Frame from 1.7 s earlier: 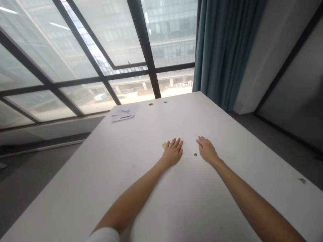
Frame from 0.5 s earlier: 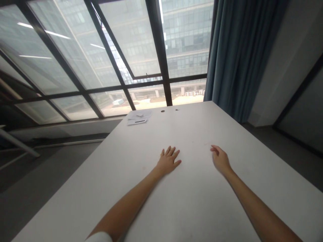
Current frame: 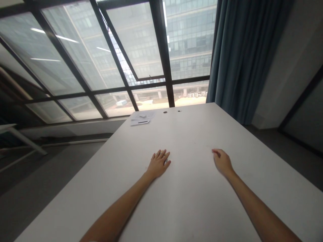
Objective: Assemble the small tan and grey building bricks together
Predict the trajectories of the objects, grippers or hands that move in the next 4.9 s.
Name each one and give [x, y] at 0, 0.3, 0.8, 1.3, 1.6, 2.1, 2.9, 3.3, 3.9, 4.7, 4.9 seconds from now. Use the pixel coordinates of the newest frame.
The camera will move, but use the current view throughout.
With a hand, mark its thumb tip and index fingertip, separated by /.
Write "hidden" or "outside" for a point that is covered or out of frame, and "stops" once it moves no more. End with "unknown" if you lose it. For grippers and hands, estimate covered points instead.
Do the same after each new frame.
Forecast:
pile of small tan and grey bricks: hidden hidden [153, 155] hidden hidden hidden [143, 152] stops
flat tan rectangular plate: hidden hidden hidden hidden hidden hidden hidden hidden [138, 156] [144, 145] [168, 143]
left hand: [170, 161]/[170, 152] [166, 161]/[167, 152] [160, 162]/[161, 154] [157, 155]/[156, 146] [157, 155]/[152, 147] [153, 158]/[153, 150] [126, 154]/[127, 150] [130, 154]/[132, 152] [135, 155]/[136, 156] [145, 143]/[144, 145] [168, 142]/[167, 143]
right hand: [216, 153]/[212, 151] [215, 154]/[212, 151] [215, 153]/[212, 152] [214, 154]/[211, 153] [213, 154]/[211, 153] [213, 155]/[210, 154] [213, 156]/[210, 154] [213, 156]/[211, 155] [213, 157]/[211, 155] [207, 152]/[205, 151] [184, 147]/[182, 142]

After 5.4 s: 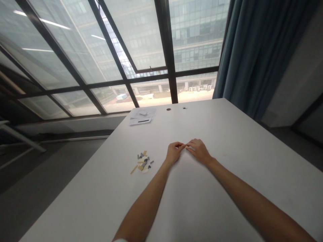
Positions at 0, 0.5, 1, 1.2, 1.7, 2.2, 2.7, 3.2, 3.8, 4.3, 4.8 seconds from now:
right hand: [187, 148]/[186, 148] [189, 145]/[189, 146] [188, 147]/[190, 147] [188, 148]/[190, 149] [187, 149]/[190, 149] [189, 148]/[188, 150] [189, 147]/[189, 149] [189, 148]/[186, 142] [189, 149]/[187, 141] [189, 149]/[188, 142] [189, 149]/[189, 142]

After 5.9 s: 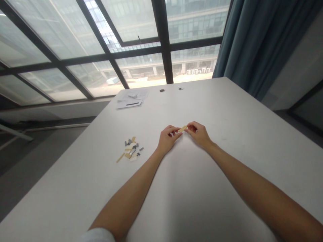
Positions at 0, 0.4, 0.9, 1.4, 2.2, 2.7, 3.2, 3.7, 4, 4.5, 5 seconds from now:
left hand: [182, 133]/[182, 130] [181, 132]/[181, 129] [178, 129]/[178, 127] [177, 128]/[178, 127] [177, 129]/[177, 128] [182, 133]/[178, 125] [181, 134]/[178, 127] stops
right hand: [185, 129]/[187, 129] [184, 129]/[184, 128] [183, 132]/[186, 131] [183, 133]/[185, 134] [182, 133]/[183, 135] [183, 131]/[185, 132] [183, 132]/[183, 132] [183, 134]/[180, 128] [183, 135]/[181, 128] [182, 133]/[180, 127] [182, 135]/[181, 133]

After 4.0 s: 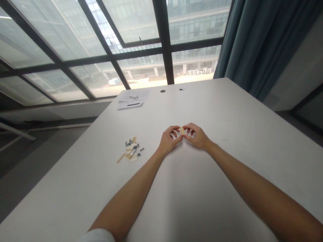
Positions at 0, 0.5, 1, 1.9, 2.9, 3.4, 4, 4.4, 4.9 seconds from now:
left hand: [183, 136]/[180, 129] [182, 134]/[180, 126] [181, 136]/[183, 131] [182, 136]/[182, 133] [181, 136]/[181, 134] [177, 137]/[181, 132] stops
right hand: [184, 136]/[182, 129] [183, 134]/[181, 127] [183, 136]/[182, 134] [185, 136]/[184, 135] [187, 134]/[185, 134] [187, 132]/[184, 133] [187, 132]/[183, 133] [188, 132]/[184, 133] [189, 129]/[185, 128]

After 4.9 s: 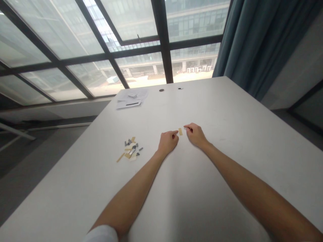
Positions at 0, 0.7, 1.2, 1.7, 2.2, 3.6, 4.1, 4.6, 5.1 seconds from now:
left hand: [175, 136]/[178, 131] [174, 135]/[177, 129] [174, 134]/[177, 131] [170, 130]/[174, 128] [145, 133]/[148, 130] [124, 156]/[124, 156] stops

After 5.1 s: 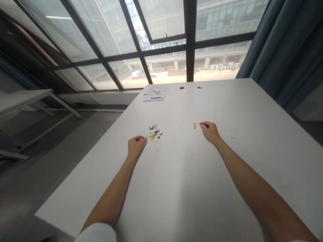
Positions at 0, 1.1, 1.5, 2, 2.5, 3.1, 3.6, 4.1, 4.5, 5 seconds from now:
long thin tan brick: [147, 136] [196, 122] [196, 123] [197, 123] [195, 127] stops
left hand: [145, 138]/[144, 139] [196, 121]/[192, 124] [196, 122]/[191, 126] [197, 123]/[196, 124] [192, 131]/[193, 124] [193, 134]/[194, 125] [193, 134]/[195, 125] stops
right hand: [203, 126]/[199, 125] [194, 127]/[197, 117] [195, 127]/[197, 118] [196, 127]/[198, 120] [195, 131]/[196, 126] stops

